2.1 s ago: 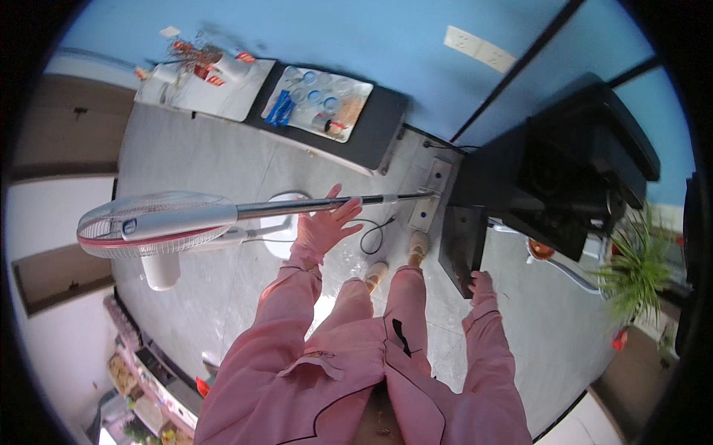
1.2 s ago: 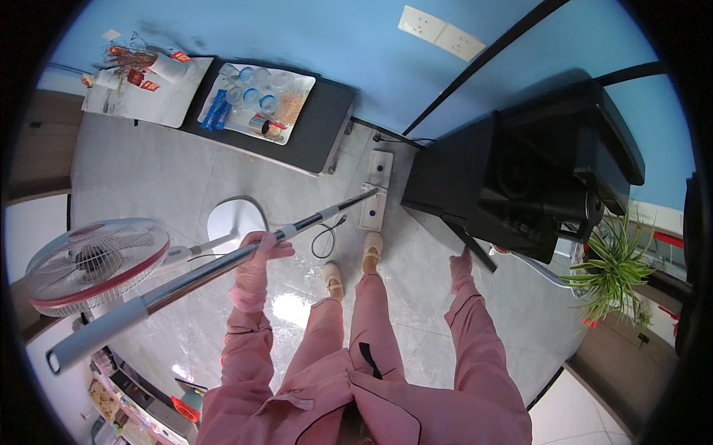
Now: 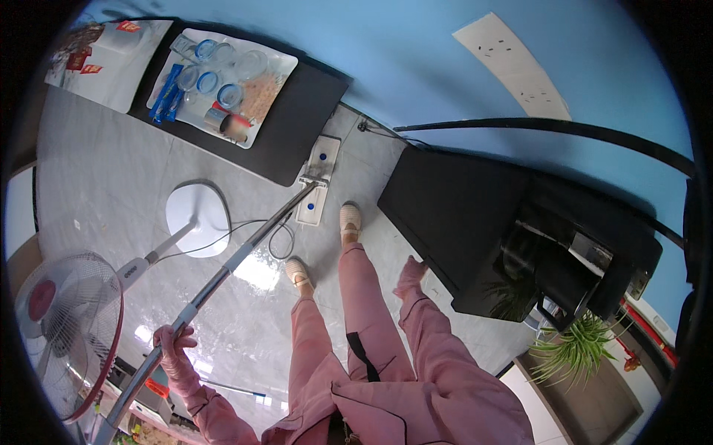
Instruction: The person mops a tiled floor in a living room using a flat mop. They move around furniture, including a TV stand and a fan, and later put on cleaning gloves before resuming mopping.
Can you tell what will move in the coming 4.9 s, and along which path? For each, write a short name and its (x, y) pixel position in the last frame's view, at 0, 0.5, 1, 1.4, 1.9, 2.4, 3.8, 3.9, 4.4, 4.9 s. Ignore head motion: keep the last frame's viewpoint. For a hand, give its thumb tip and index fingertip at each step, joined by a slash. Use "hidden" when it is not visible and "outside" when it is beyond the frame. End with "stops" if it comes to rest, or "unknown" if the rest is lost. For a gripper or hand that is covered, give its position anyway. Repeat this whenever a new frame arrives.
flat mop with metal pole: (232, 265) (247, 264) (247, 293) (251, 266) (244, 276) (229, 316) (428, 402) (421, 404) (427, 377) (417, 373)
black power cord with plug: (401, 138) (401, 138) (394, 135) (395, 136) (393, 196) (527, 331) (536, 254) stops
left hand: (165, 330)/(171, 328) (176, 362)/(174, 359) (178, 393)/(164, 386) (166, 369)/(171, 364) (183, 334)/(190, 329) (210, 328)/(212, 314) (409, 323)/(400, 300) (413, 327)/(391, 299) (436, 329)/(406, 294) (419, 331)/(404, 308)
right hand: (406, 251)/(413, 248) (399, 145)/(400, 148) (412, 137)/(410, 138) (407, 140)/(404, 138) (383, 198)/(376, 200) (517, 363)/(516, 354) outside outside outside outside

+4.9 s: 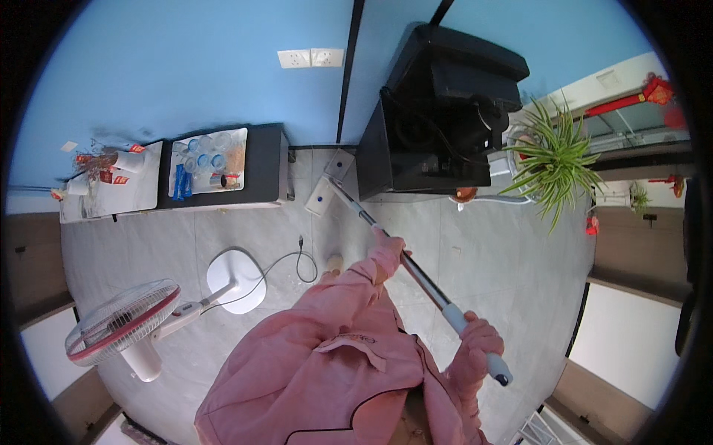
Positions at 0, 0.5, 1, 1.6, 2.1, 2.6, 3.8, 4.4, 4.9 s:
flat mop with metal pole: (388, 240) (397, 282) (383, 249) (391, 288) (376, 246) (405, 254) (493, 329) (513, 313) (511, 356)
left hand: (404, 239)/(386, 232) (416, 290)/(397, 277) (396, 253)/(370, 235) (413, 298)/(387, 280) (385, 243)/(359, 231) (410, 251)/(383, 238) (489, 325)/(473, 304) (497, 310)/(484, 291) (500, 367)/(495, 350)
right hand: (480, 341)/(479, 351) (505, 380)/(497, 392) (476, 337)/(473, 351) (505, 397)/(496, 408) (469, 349)/(473, 347) (498, 332)/(506, 333) (539, 402)/(540, 407) (545, 383)/(547, 385) (528, 428)/(526, 433)

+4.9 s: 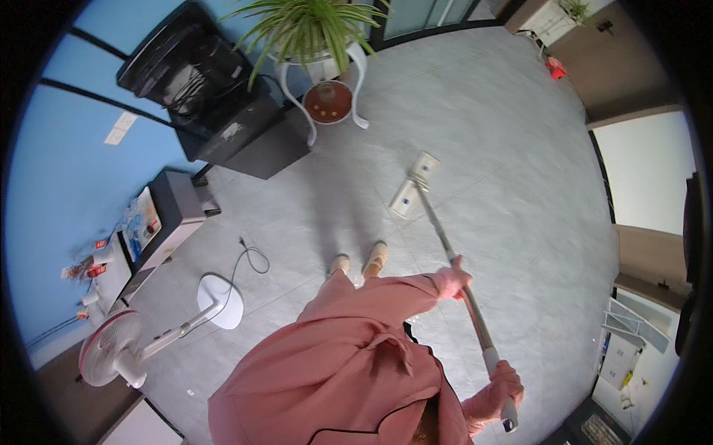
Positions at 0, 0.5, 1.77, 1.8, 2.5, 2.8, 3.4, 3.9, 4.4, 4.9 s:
flat mop with metal pole: (453, 260) (359, 274) (513, 328) (513, 319) (509, 253) (536, 314) (559, 272) (503, 108) (536, 111) (585, 221)
left hand: (467, 281)/(457, 259) (367, 282)/(365, 279) (505, 325)/(494, 331) (504, 310)/(492, 317) (486, 268)/(485, 269) (514, 331)/(513, 332) (540, 291)/(538, 294) (478, 125)/(477, 127) (522, 142)/(522, 145) (564, 257)/(562, 259)
right hand: (506, 382)/(503, 391) (433, 381)/(433, 375) (512, 443)/(507, 444) (519, 432)/(513, 433) (541, 336)/(543, 337) (547, 377)/(548, 384) (582, 357)/(580, 357) (567, 156)/(572, 149) (589, 151)/(592, 149) (623, 250)/(625, 254)

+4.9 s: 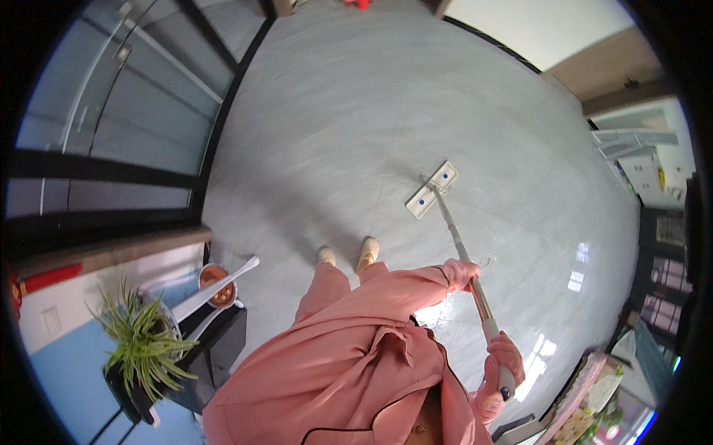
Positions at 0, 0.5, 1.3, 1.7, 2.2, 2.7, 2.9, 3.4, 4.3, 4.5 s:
flat mop with metal pole: (462, 254) (406, 201) (295, 108) (419, 114) (443, 95) (332, 30) (305, 25) (396, 23) (402, 1) outside
left hand: (475, 274)/(474, 277) (421, 216)/(420, 220) (319, 138)/(320, 141) (440, 157)/(439, 163) (458, 135)/(457, 140) (354, 68)/(352, 71) (322, 58)/(318, 58) (418, 68)/(415, 71) (421, 36)/(420, 39) (354, 14)/(352, 17)
right hand: (491, 356)/(496, 359) (481, 310)/(488, 302) (350, 119)/(351, 109) (488, 161)/(493, 163) (529, 130)/(533, 133) (406, 22)/(410, 11) (355, 13)/(353, 2) outside outside outside

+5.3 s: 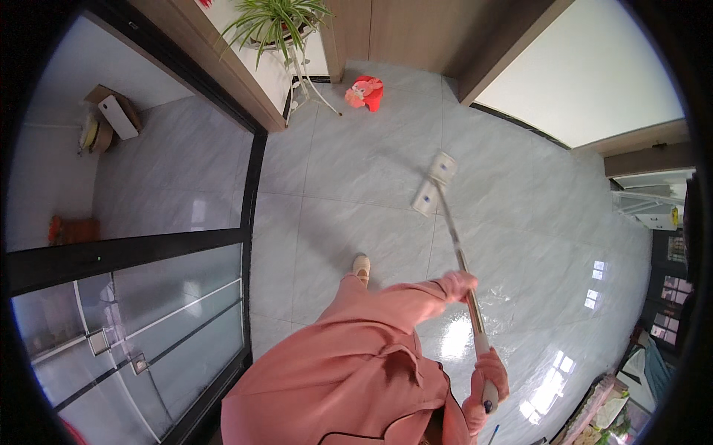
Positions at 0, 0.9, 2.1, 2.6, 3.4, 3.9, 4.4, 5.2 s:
flat mop with metal pole: (461, 263) (316, 239) (507, 226) (461, 117) (480, 112) (478, 101) (479, 110) (445, 86)
small red plastic stool: (370, 92) (370, 92) (370, 92) (370, 92) (392, 42) (405, 39) (411, 38) (404, 47)
pink and red paper rabbit decoration: (358, 93) (358, 93) (358, 93) (358, 93) (383, 44) (397, 41) (401, 41) (388, 50)
left hand: (466, 296)/(464, 294) (344, 241)/(342, 243) (529, 238)/(526, 244) (483, 122)/(479, 126) (507, 110)/(506, 114) (500, 101)/(501, 104) (501, 109)/(501, 113) (459, 86)/(460, 89)
right hand: (477, 371)/(480, 371) (402, 299)/(403, 294) (587, 321)/(587, 318) (554, 160)/(558, 150) (594, 124)/(597, 120) (585, 117)/(588, 109) (591, 121)/(592, 111) (555, 83)/(556, 78)

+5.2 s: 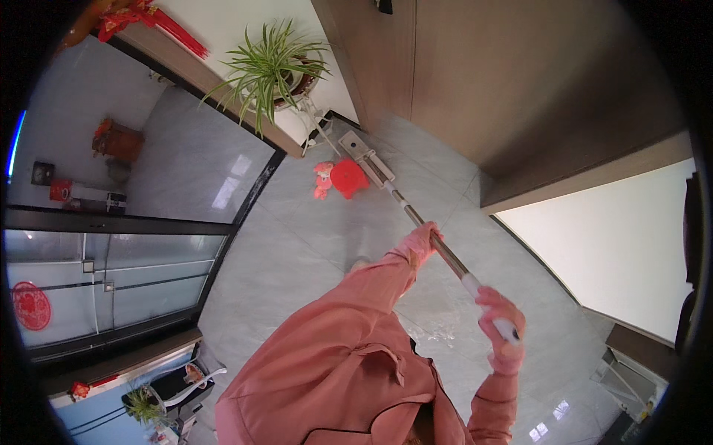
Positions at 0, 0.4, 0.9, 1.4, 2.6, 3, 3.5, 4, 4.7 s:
flat mop with metal pole: (416, 218) (436, 239) (447, 233) (458, 257) (500, 203) (440, 123) (430, 118) stops
small red plastic stool: (349, 177) (334, 179) stops
pink and red paper rabbit decoration: (323, 179) (312, 180) (312, 180) (312, 180) (312, 180) (312, 180) (312, 180) (312, 180) (266, 196)
left hand: (432, 225)/(431, 228) (452, 255)/(453, 256) (462, 256)/(460, 260) (465, 286)/(460, 291) (324, 250)/(326, 251) (269, 312)/(278, 316) (295, 288)/(298, 293) (293, 291)/(291, 296) (291, 281)/(287, 289)
right hand: (481, 324)/(487, 320) (487, 343)/(494, 337) (496, 348)/(504, 344) (480, 357)/(481, 363) (583, 111)/(581, 112) (435, 5)/(440, 4) (332, 213)/(339, 216) (328, 192)/(328, 192) (275, 191)/(272, 196)

